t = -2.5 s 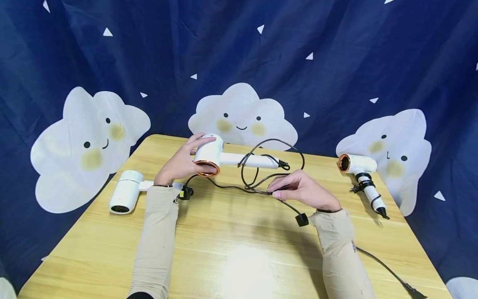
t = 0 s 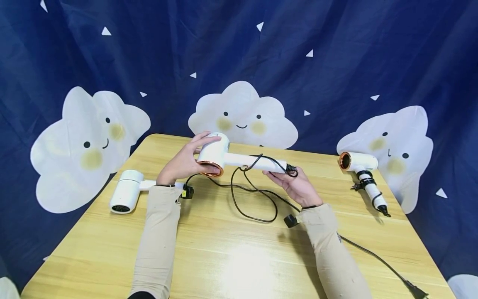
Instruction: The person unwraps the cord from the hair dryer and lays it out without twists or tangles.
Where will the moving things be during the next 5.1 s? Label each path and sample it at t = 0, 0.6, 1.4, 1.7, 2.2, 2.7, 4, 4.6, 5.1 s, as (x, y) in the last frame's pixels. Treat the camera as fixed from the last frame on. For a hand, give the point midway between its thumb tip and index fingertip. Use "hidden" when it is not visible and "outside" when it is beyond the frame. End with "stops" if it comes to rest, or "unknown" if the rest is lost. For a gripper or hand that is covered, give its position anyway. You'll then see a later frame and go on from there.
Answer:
white hair dryer with copper ring and black cord: (229, 159) (229, 161) (230, 165) (229, 165) (227, 158) (225, 154) (225, 152) (231, 156) (239, 162)
right hand: (271, 169) (285, 155) (310, 143) (306, 148) (283, 176) (263, 196) (291, 173) (277, 168) (267, 172)

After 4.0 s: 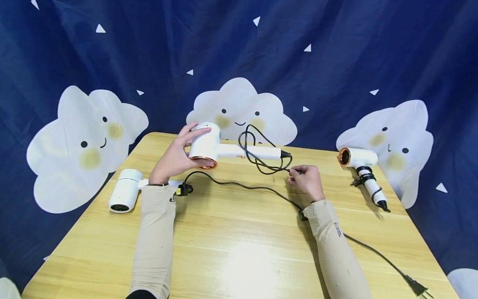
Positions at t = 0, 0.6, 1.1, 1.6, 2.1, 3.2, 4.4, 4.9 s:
white hair dryer with copper ring and black cord: (223, 149) (229, 154) (237, 160) (241, 164) (227, 157) (218, 154) (197, 146) (196, 142)
left hand: (209, 147) (214, 151) (222, 155) (224, 157) (210, 153) (203, 150) (182, 144) (179, 142)
right hand: (290, 170) (275, 165) (265, 170) unknown

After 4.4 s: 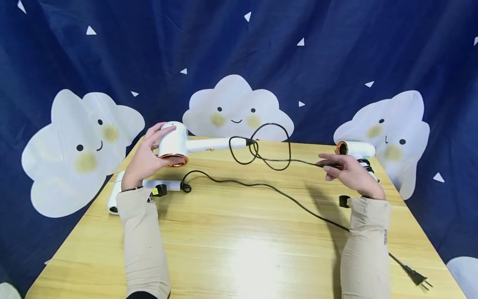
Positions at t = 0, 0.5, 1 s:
white hair dryer with copper ring and black cord: (192, 145) (191, 141) (186, 135)
left hand: (177, 144) (174, 142) (169, 138)
right hand: (320, 162) (342, 162) (350, 167)

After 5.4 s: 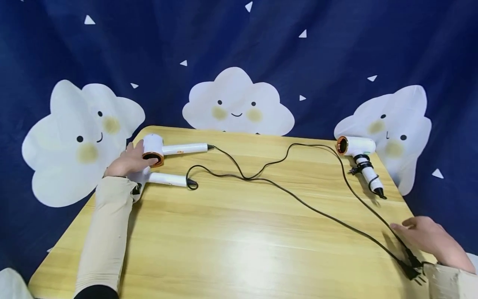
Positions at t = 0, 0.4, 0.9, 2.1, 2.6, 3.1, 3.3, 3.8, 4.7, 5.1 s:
white hair dryer with copper ring and black cord: (362, 160) (362, 160) (362, 160) (355, 155) (322, 154) (296, 153) (288, 150) (266, 143) (240, 156) (238, 157)
left hand: (147, 149) (196, 125) (263, 129) (300, 149) (287, 137) (265, 135) (255, 134) (232, 131) (227, 148) (228, 153)
right hand: (399, 226) (396, 195) (376, 183) (378, 178) (356, 179) (335, 172) (327, 166) (307, 155) (284, 158) (282, 159)

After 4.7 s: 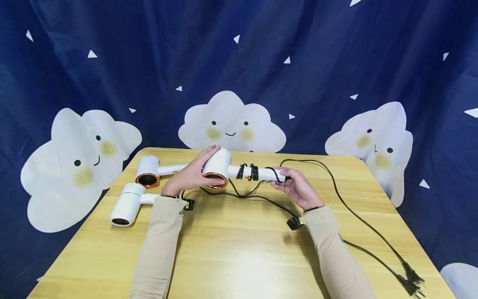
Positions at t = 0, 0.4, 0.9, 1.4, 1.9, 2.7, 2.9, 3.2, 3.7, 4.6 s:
white hair dryer with copper ring and black cord: (233, 171) (232, 173) (229, 172) (231, 176) (234, 179) (238, 182) (238, 182) (235, 179) (230, 172) (225, 168)
left hand: (220, 164) (222, 169) (219, 170) (221, 172) (223, 175) (228, 178) (228, 178) (226, 174) (220, 169) (215, 165)
right hand: (276, 171) (274, 172) (274, 166) (259, 167) (260, 175) (277, 167) (278, 166) (276, 166) (265, 174) (247, 206)

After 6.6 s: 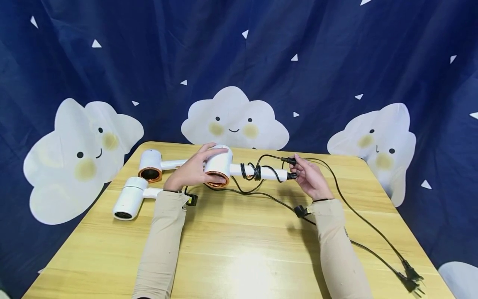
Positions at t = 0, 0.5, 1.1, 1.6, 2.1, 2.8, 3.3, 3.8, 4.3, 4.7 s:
left hand: (224, 166) (223, 165) (221, 165) (220, 164) (218, 163) (215, 162) (216, 162) (218, 163) (221, 165) unknown
right hand: (292, 157) (295, 153) (292, 155) (279, 170) (263, 197) (256, 201) (262, 189) (276, 178) (289, 162) (295, 157)

